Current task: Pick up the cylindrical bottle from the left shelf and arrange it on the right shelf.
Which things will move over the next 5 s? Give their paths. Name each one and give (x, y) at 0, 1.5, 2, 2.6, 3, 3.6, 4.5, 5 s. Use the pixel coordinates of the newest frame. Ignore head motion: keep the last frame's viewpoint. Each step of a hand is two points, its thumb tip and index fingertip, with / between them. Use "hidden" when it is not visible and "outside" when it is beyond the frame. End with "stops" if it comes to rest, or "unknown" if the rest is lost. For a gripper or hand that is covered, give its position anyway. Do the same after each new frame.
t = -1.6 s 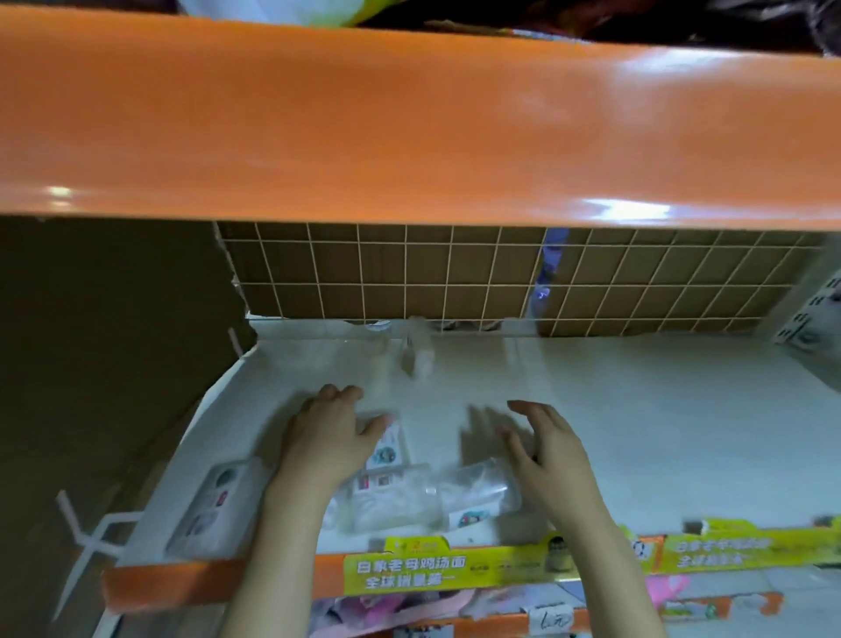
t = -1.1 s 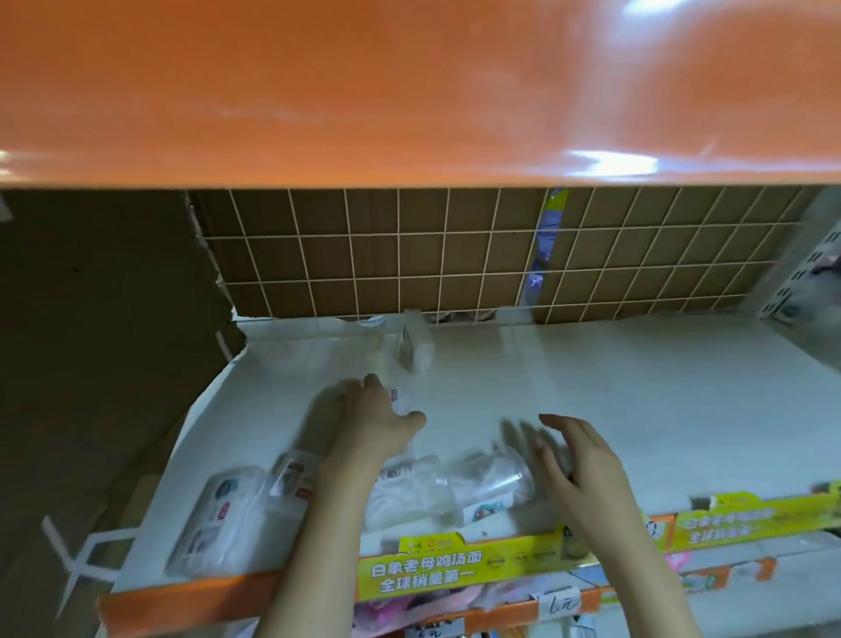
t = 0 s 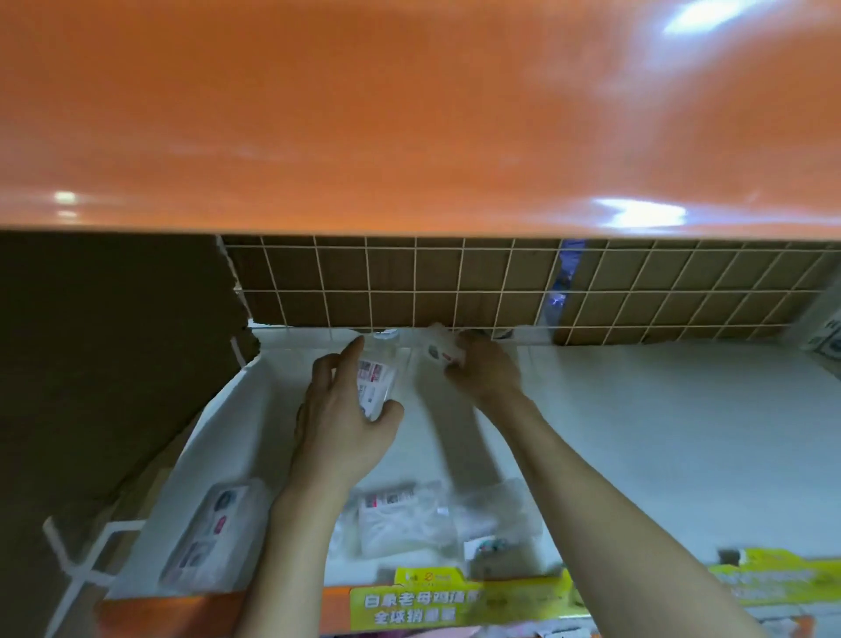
clear flat labeled plastic box: (373, 381) (770, 430) outside outside outside outside outside outside
clear flat labeled plastic box: (443, 349) outside outside outside outside outside outside outside
left hand: (390, 398)/(359, 330) (783, 461)/(735, 384) outside outside outside outside outside outside
right hand: (452, 360)/(456, 342) outside outside outside outside outside outside outside

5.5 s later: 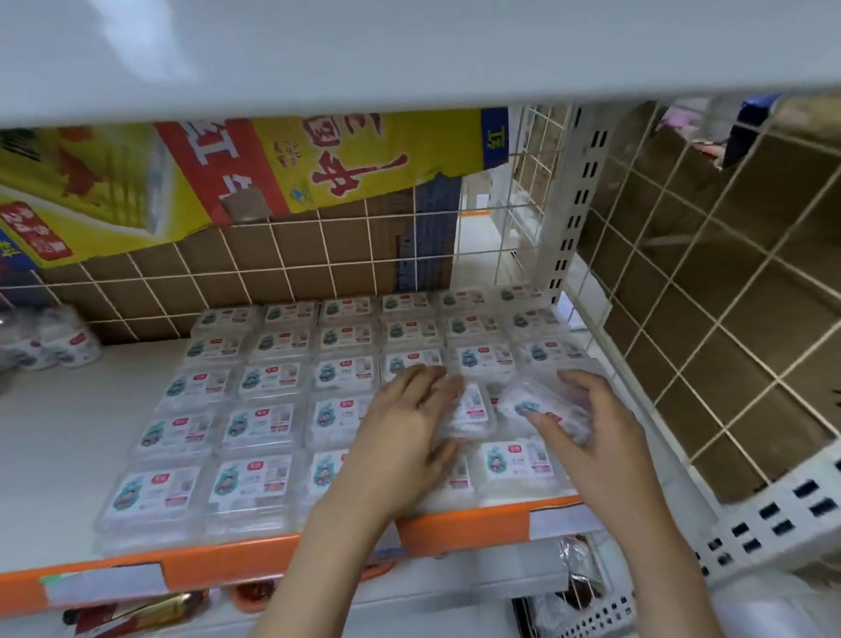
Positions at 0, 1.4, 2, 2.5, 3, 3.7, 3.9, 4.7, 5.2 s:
clear flat labeled plastic box: (463, 409) (425, 407) (425, 407) (425, 407) (425, 407) (425, 407) (425, 407) hidden hidden
clear flat labeled plastic box: (545, 408) (503, 405) (487, 403) (487, 403) (487, 403) (487, 403) hidden hidden hidden
left hand: (454, 441)/(453, 388) (349, 427)/(328, 418) (342, 431)/(327, 424) (156, 448)/(162, 437) outside outside outside outside outside
right hand: (530, 416)/(553, 375) (514, 383)/(504, 374) (495, 394)/(488, 372) (303, 395)/(318, 375) (77, 446)/(117, 420) outside/(27, 459) outside outside outside

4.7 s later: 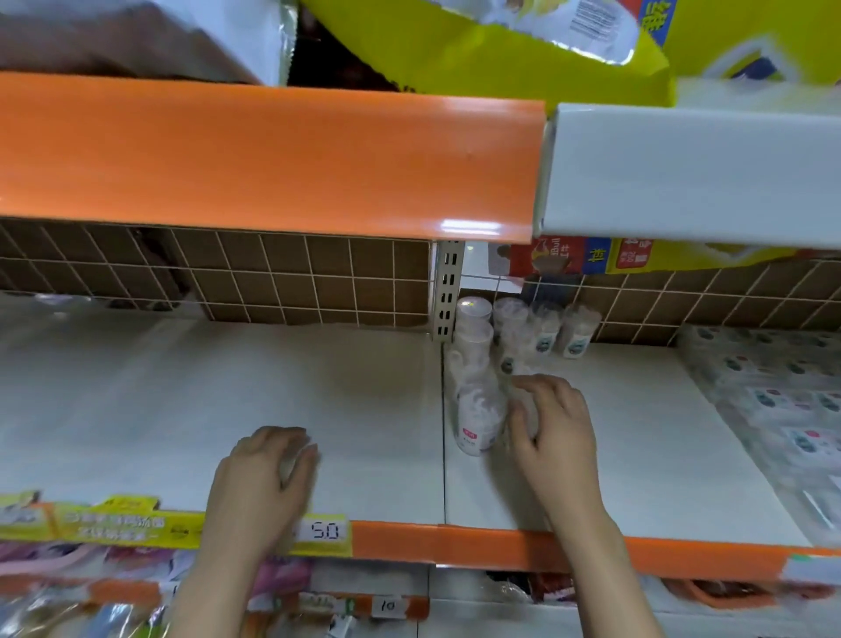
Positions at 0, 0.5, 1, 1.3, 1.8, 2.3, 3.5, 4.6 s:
clear cylindrical bottle: hidden outside outside outside outside outside outside (82, 384)
clear cylindrical bottle: hidden outside outside outside outside outside outside (259, 432)
left hand: (312, 449)/(306, 444) (249, 391)/(252, 386) (30, 361)/(50, 363) (35, 376)/(58, 380) outside/(9, 372) outside outside (99, 404)/(64, 364)
right hand: (520, 404)/(511, 382) (382, 377)/(383, 364) (207, 395)/(223, 381) (197, 396)/(211, 382) (162, 390)/(179, 379) (5, 395)/(37, 383) outside (236, 442)/(262, 385)

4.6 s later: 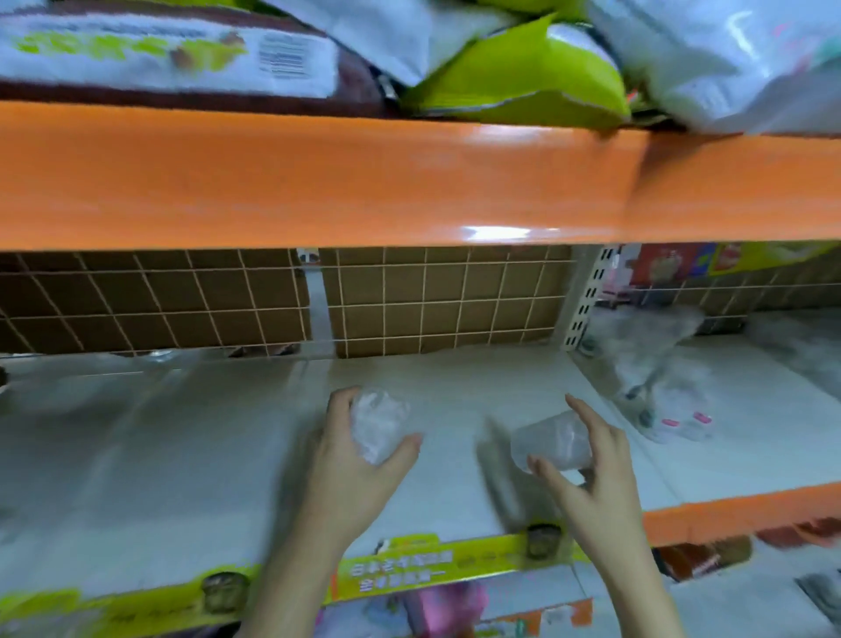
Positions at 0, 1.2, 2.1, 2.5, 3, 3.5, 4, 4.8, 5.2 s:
clear cylindrical bottle: (377, 424) (486, 422) (699, 408) (719, 375) (752, 364) (743, 308) (713, 322) (692, 340) (682, 349)
clear cylindrical bottle: (553, 443) (704, 416) (819, 414) (780, 386) (714, 348) stops
left hand: (427, 437)/(380, 404) (517, 422)/(485, 392) (751, 407)/(697, 378) (753, 371)/(732, 343) (794, 360)/(756, 336) (773, 313)/(752, 272) (739, 309)/(714, 281) (720, 329)/(698, 306) (706, 347)/(683, 310)
right hand: (528, 458)/(560, 398) (696, 424)/(715, 381) (799, 417)/(824, 374) (768, 391)/(781, 348) (712, 353)/(706, 325) (767, 374)/(759, 346) (762, 412)/(755, 389) (773, 409)/(750, 399) (771, 412)/(754, 410)

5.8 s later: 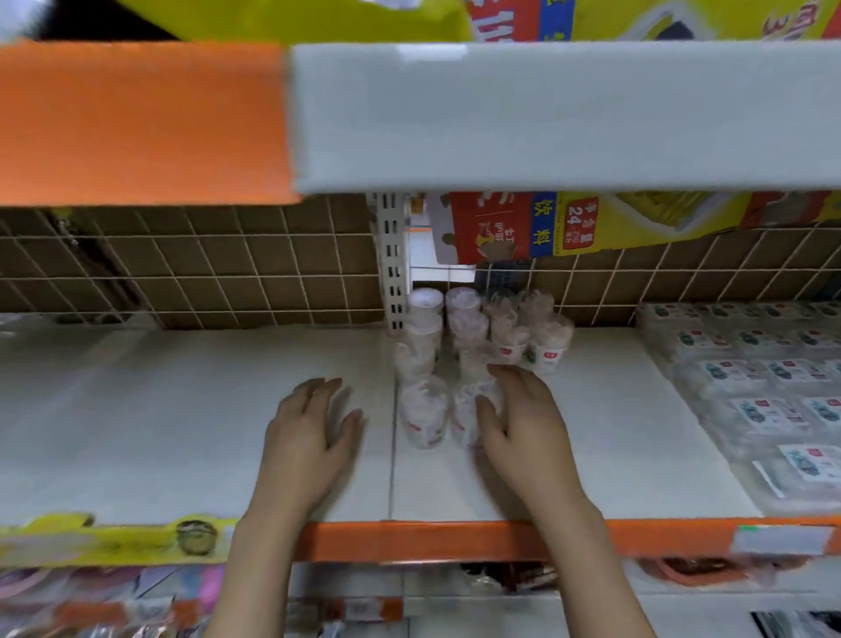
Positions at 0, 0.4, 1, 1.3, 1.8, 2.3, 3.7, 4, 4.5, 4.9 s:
left hand: (357, 411)/(341, 387) (189, 440)/(199, 434) (159, 450)/(169, 439) (128, 454)/(142, 450) outside outside outside outside outside outside
right hand: (486, 398)/(486, 371) (306, 443)/(314, 416) (274, 454)/(290, 422) (237, 450)/(258, 425) (13, 468)/(50, 438) outside/(25, 430) outside outside outside outside

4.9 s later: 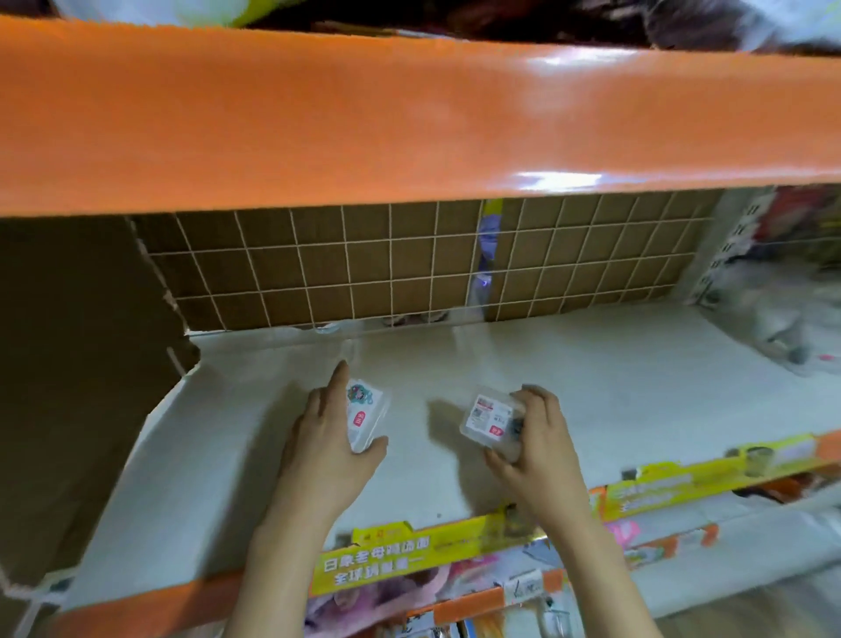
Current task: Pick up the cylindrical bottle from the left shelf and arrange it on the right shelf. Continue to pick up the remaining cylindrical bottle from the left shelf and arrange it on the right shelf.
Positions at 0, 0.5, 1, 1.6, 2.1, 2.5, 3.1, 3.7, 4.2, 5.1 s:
clear flat labeled plastic box: (363, 413) (586, 385) (569, 381) (632, 354) outside (807, 347) outside outside outside outside
clear flat labeled plastic box: (494, 422) (664, 395) (671, 381) (709, 357) outside outside outside outside outside outside
left hand: (384, 435)/(342, 354) (604, 401)/(562, 334) (569, 425)/(549, 345) (656, 367)/(596, 303) outside/(793, 331) (813, 368)/(774, 320) outside outside outside outside
right hand: (490, 456)/(510, 405) (669, 421)/(686, 375) (687, 406)/(691, 359) (731, 376)/(726, 338) outside outside outside outside outside outside

